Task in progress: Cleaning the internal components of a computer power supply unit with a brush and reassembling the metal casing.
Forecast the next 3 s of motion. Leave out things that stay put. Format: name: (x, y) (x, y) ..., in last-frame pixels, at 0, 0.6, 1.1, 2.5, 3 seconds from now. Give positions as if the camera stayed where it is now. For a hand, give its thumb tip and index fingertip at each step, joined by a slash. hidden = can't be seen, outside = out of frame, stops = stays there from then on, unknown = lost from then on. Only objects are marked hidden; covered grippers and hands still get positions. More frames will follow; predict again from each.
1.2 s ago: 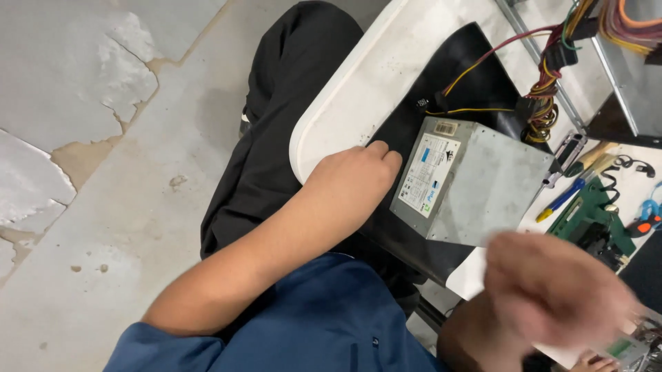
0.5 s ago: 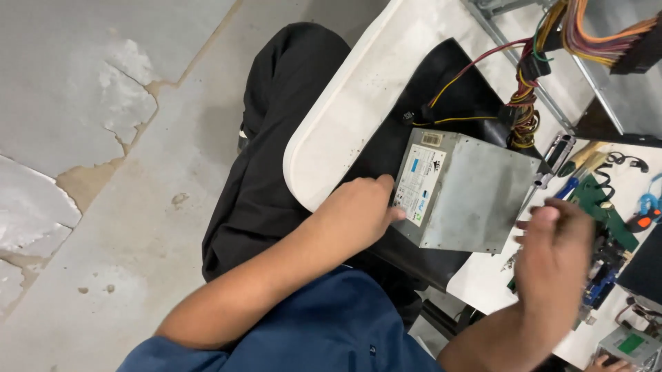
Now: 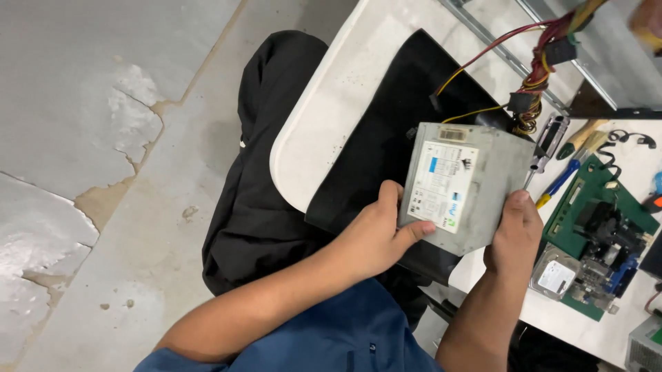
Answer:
gray metal power supply unit with cables: (465, 187) (477, 187) (455, 183) (501, 209) (513, 187)
left hand: (434, 221)/(401, 201) (449, 227)/(419, 213) (463, 160)/(392, 137) (461, 118)/(428, 116) (483, 119)/(422, 125)
right hand: (526, 185)/(496, 206) (537, 183)/(502, 195) (509, 179)/(491, 187) (593, 269)/(549, 229) (547, 220)/(494, 190)

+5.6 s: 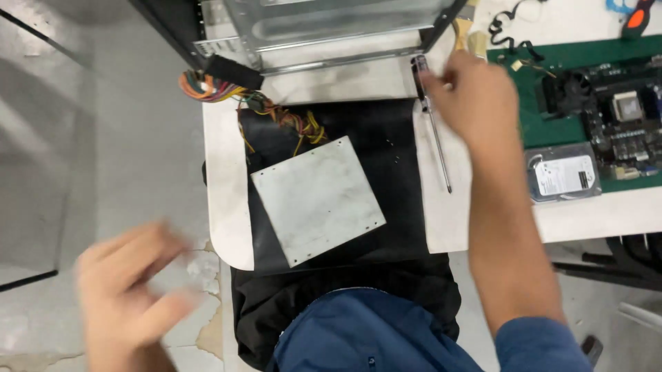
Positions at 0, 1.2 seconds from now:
gray metal power supply unit with cables: (318, 200) (323, 176)
left hand: (192, 289)/(190, 271) (363, 244)/(398, 164)
right hand: (416, 75)/(439, 88) (443, 104)/(457, 96)

